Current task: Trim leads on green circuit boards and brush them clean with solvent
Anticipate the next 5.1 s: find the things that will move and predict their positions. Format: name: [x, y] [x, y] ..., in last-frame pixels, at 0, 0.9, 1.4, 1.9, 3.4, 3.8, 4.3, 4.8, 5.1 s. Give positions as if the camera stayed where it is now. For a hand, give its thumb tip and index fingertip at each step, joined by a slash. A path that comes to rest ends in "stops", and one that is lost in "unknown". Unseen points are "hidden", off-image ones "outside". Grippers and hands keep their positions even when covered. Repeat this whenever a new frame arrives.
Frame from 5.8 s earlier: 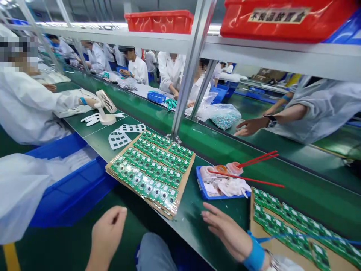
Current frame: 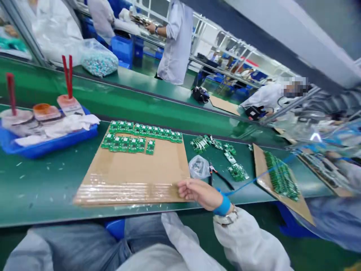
red-handled brush: [11, 94] [11, 94] [11, 94] [11, 94] [4, 75] [19, 68] outside [14, 78] [23, 83]
right hand: [188, 185]/[183, 188] [243, 214]/[224, 199] [219, 178]/[217, 171] [205, 160]/[200, 164] outside/[8, 90] [8, 78]/[16, 87] outside [5, 80]/[12, 92] [14, 85]/[20, 97]

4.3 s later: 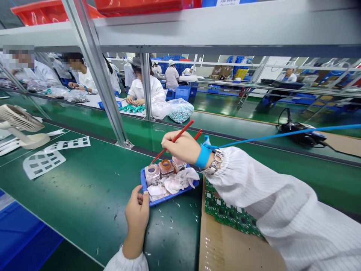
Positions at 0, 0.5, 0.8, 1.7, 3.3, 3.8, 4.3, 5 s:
red-handled brush: [172, 142] [182, 150] [189, 155] hidden outside outside outside outside
left hand: [146, 191]/[143, 187] [146, 190]/[143, 187] [145, 190]/[142, 186] [265, 236]/[256, 228] [273, 211]/[266, 190] [264, 207]/[263, 182] [273, 211]/[265, 184] [279, 211]/[271, 192]
right hand: [164, 143]/[165, 151] [172, 149]/[174, 157] [178, 154]/[180, 163] outside outside outside unknown

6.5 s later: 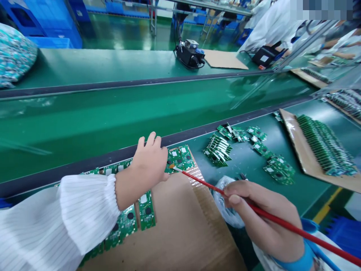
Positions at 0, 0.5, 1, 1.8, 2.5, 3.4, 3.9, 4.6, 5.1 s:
red-handled brush: [263, 213] [273, 215] [274, 234] [280, 215] [317, 238] outside outside outside hidden
left hand: [168, 173]/[162, 152] [172, 176]/[167, 150] [171, 175]/[166, 154] [183, 172]/[174, 150] [172, 180]/[169, 148] [136, 222]/[135, 188] [138, 222]/[130, 192] [137, 222]/[134, 191] [117, 230]/[113, 196]
right hand: [229, 191]/[228, 201] [234, 192]/[232, 200] [224, 198]/[223, 211] [233, 184]/[230, 195] [278, 214]/[271, 218] outside outside outside outside

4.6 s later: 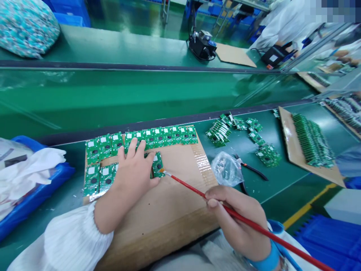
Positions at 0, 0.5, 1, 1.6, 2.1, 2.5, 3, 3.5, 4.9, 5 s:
red-handled brush: [245, 221] [251, 220] [214, 213] [219, 224] [211, 223] [199, 227] [203, 234] [182, 231] [160, 242] [157, 243]
left hand: [155, 174]/[153, 153] [141, 177]/[137, 154] [140, 178]/[138, 155] [141, 176]/[140, 155] [132, 182]/[128, 158] [133, 181]/[130, 159] [133, 182]/[130, 158] [120, 184]/[116, 161] [108, 190]/[108, 163] [108, 189]/[109, 163]
right hand: [210, 196]/[209, 205] [208, 195]/[206, 203] [182, 192]/[179, 199] [189, 200]/[187, 207] [178, 204]/[171, 207] [171, 209]/[160, 210] [183, 217]/[172, 223] [158, 213]/[143, 218] [138, 220]/[121, 229] [137, 222]/[120, 231]

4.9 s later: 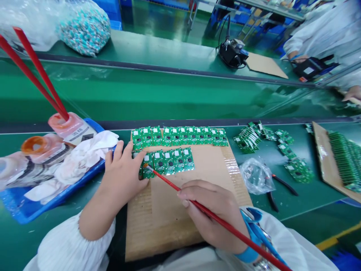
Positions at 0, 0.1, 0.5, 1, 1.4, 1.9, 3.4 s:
red-handled brush: [217, 219] [214, 219] [214, 228] [218, 225] [214, 221] [215, 219] [210, 219]
left hand: [143, 174]/[144, 151] [144, 174]/[145, 151] [143, 174]/[145, 152] [131, 173]/[134, 151] [134, 171]/[135, 150] stops
right hand: [190, 200]/[178, 203] [189, 201]/[176, 205] [196, 210]/[182, 214] [191, 207]/[180, 209] [180, 200]/[170, 201] [180, 202]/[170, 201] [173, 198]/[167, 201]

